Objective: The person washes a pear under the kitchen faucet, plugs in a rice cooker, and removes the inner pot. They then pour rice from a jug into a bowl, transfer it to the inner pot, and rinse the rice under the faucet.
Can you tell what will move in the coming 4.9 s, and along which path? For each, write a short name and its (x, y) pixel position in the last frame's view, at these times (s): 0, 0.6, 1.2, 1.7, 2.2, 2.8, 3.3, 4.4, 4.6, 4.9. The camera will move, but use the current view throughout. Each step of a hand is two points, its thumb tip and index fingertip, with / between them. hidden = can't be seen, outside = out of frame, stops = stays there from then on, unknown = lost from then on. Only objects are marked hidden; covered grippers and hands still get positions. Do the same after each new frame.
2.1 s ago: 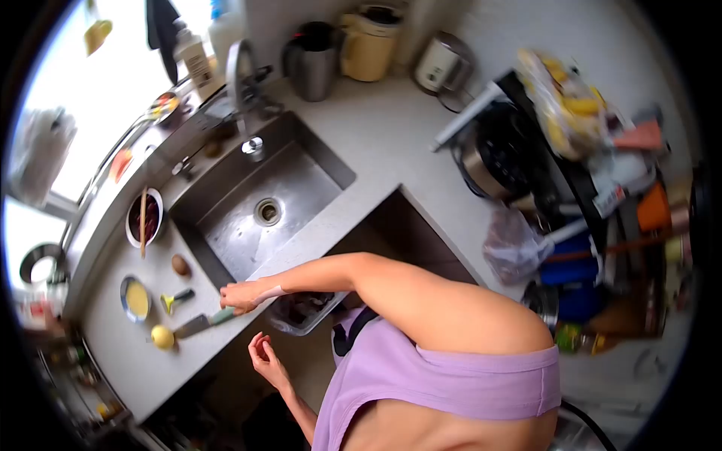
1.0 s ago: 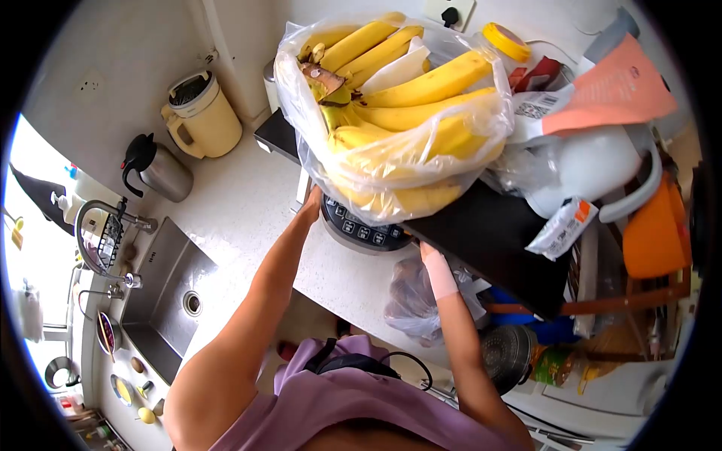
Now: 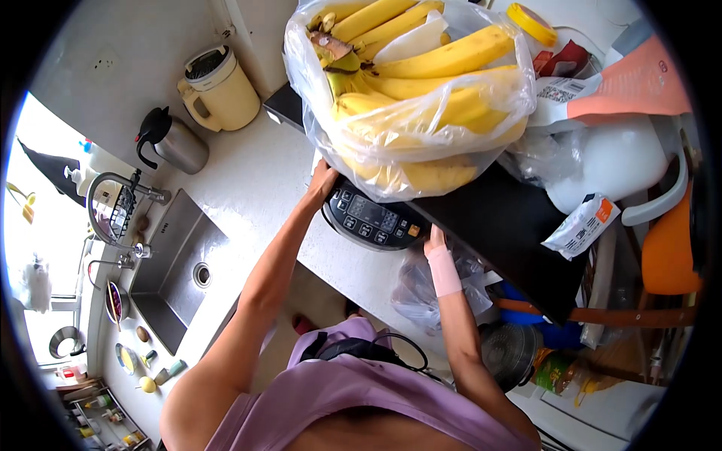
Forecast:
black rice cooker: (378, 209) (326, 260) (234, 223) (221, 182) stops
black power cord with plug: hidden (204, 119) (204, 119) (204, 119) (204, 119) (175, 92) (100, 0) (115, 63) (119, 61) (126, 56)
left hand: (343, 161)/(341, 154) (272, 260)/(266, 230) (185, 249)/(182, 237) (186, 207)/(174, 212) (188, 220)/(179, 220) (231, 227)/(230, 221) (128, 78)/(123, 75) (196, 309)/(192, 303) (197, 310)/(193, 303) (203, 307)/(200, 301)
right hand: (441, 202)/(436, 198) (378, 290)/(384, 278) (265, 208)/(281, 203) (243, 145)/(249, 154) (244, 124)/(259, 124) (183, 96)/(186, 92) unknown

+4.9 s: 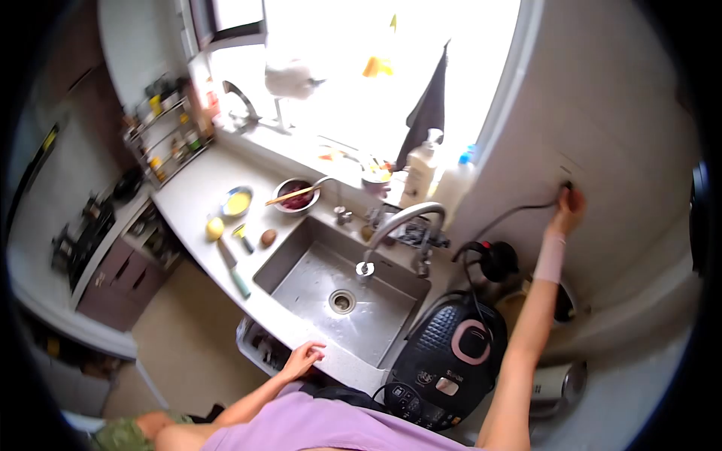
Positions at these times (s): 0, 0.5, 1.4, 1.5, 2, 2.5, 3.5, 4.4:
black power cord with plug: (566, 188) (568, 187) (568, 198) (565, 194) (509, 212) (548, 193) stops
black inner pot: hidden hidden hidden hidden hidden hidden (448, 385) (458, 351)
left hand: (319, 354)/(324, 347) (310, 358)/(315, 351) (472, 304)/(485, 300) (475, 306)/(480, 301) (457, 286)/(457, 285) (408, 351)/(413, 336) (419, 344)/(434, 328) (435, 332)/(436, 310)
right hand: (566, 188)/(574, 189) (566, 184)/(575, 185) (500, 378)/(502, 377) (511, 361)/(513, 359) (505, 334)/(496, 330) (473, 389)/(503, 378) (542, 385)/(547, 370) (481, 372)/(496, 369)

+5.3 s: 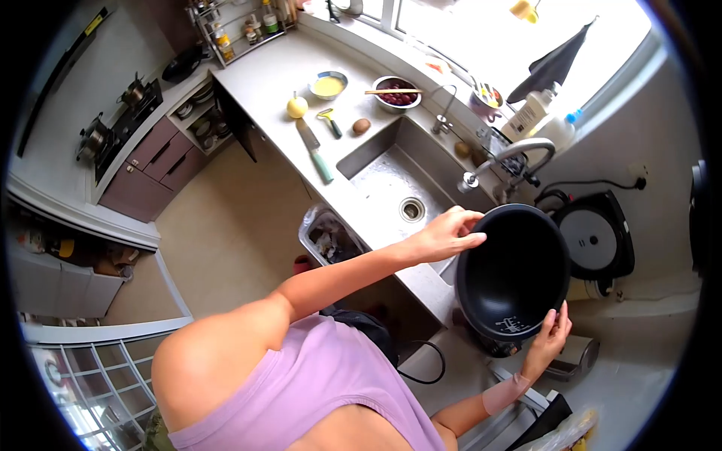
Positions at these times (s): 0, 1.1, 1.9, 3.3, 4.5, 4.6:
black inner pot: (513, 271) (257, 76) (272, 70) stops
brown cabinet door: hidden hidden hidden (232, 95) (196, 97) (196, 99)
left hand: (484, 239)/(483, 218) (232, 63)/(233, 66) (236, 71)/(233, 67) (231, 94)/(235, 96) (180, 104)/(178, 103) (180, 104)/(179, 103)
right hand: (552, 312)/(563, 301) (277, 79)/(286, 76) (289, 72)/(301, 68) (211, 129)/(218, 125) (255, 95)/(264, 94) (255, 92)/(264, 91)

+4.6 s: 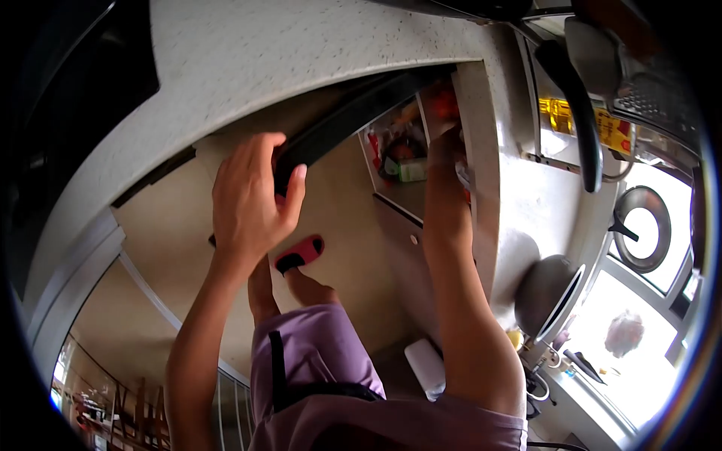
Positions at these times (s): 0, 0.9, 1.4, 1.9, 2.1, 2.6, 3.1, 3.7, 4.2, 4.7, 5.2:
brown cabinet door: (394, 162) (394, 162) (394, 162) (394, 162) (394, 162) (394, 162) (394, 162) (328, 144) (396, 152) (406, 146) (411, 148)
brown cabinet door: (350, 118) (353, 115) (350, 115) (367, 115) (367, 115) (362, 125) (417, 139) (405, 157) stops
plastic jug of rice: hidden (435, 144) (358, 208) (542, 307) (599, 265) (588, 227) stops
green jug cap: hidden hidden (427, 174) (622, 327) (640, 310) (648, 266) stops
left hand: (298, 166)/(281, 138) (299, 164)/(286, 134) (299, 163)/(288, 132) (304, 166)/(291, 132) (304, 164)/(289, 131) (327, 191)/(307, 158) (458, 257)/(457, 228) (188, 285)/(187, 279) (273, 170)/(278, 162) (291, 85)/(292, 79) (313, 42)/(307, 33)
right hand: (448, 128)/(459, 136) (454, 146)/(469, 151) (351, 226)/(375, 209) (517, 334)/(520, 316) (575, 270)/(585, 262) (566, 240)/(578, 244) (396, 221)/(386, 179) (350, 192)/(348, 189) (433, 213)/(449, 206) (436, 214)/(457, 203) (426, 220)/(458, 204)

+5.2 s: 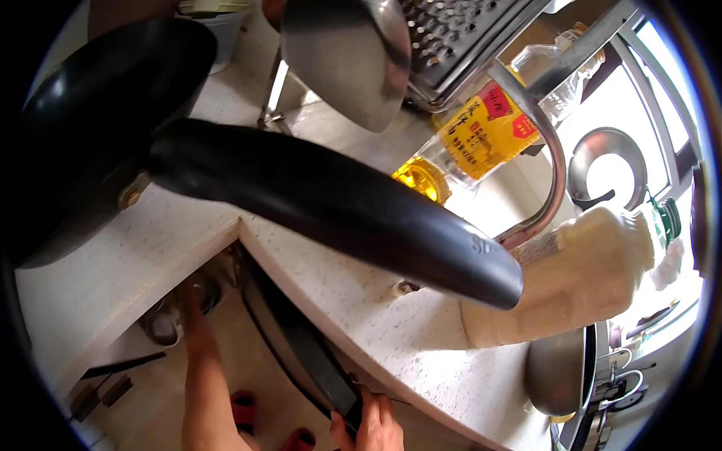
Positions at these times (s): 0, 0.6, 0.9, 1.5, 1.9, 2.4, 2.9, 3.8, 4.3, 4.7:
black inner pot: (561, 370) (561, 370) (561, 370) (561, 370) (561, 370) (572, 327) (579, 299) stops
brown cabinet door: (296, 338) (304, 350) (312, 353) (150, 346) (159, 349) stops
plastic jug of rice: (558, 280) (558, 280) (558, 280) (558, 280) (558, 280) (558, 280) (558, 280) (558, 280) (558, 279) (541, 262)
white bowl with dark rim: hidden hidden (195, 384) hidden hidden (560, 445) (564, 385) (554, 374) stops
left hand: (191, 249)/(183, 240) (177, 267)/(162, 258) (191, 407)/(172, 384) unknown
right hand: (333, 422)/(365, 385) (336, 414)/(366, 385) (346, 408)/(357, 384) (146, 383)/(144, 377) (564, 424)/(532, 425) (576, 367)/(568, 355) (584, 332)/(576, 326) (675, 277)/(673, 265) (664, 182)/(658, 159) (666, 213)/(667, 198)

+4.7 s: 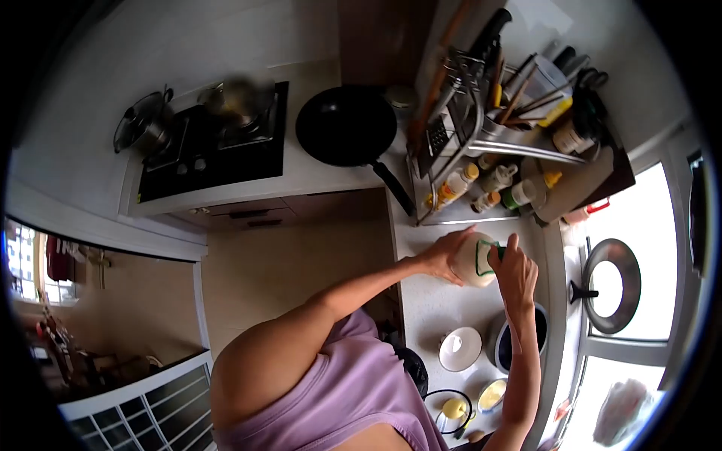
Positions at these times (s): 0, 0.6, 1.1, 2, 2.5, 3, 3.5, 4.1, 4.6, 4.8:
plastic jug of rice: (474, 258) (471, 258) (467, 260) (450, 245) (449, 244) (448, 244) hidden hidden hidden hidden
green jug cap: (500, 255) (501, 255) (502, 270) (480, 283) stops
blue patterned bowl of porridge: (493, 396) (493, 396) (492, 395) (491, 392) (493, 393) (533, 423) (544, 433) (552, 420) (552, 424) (542, 425)
left hand: (460, 284)/(473, 227) (457, 284)/(477, 232) (461, 283)/(478, 229) (447, 269)/(459, 240) stops
right hand: (494, 248)/(510, 249) (503, 268)/(501, 257) (497, 272)/(506, 271) (492, 410)/(484, 411) (494, 408)/(491, 398) (542, 444)/(533, 433) outside outside unknown

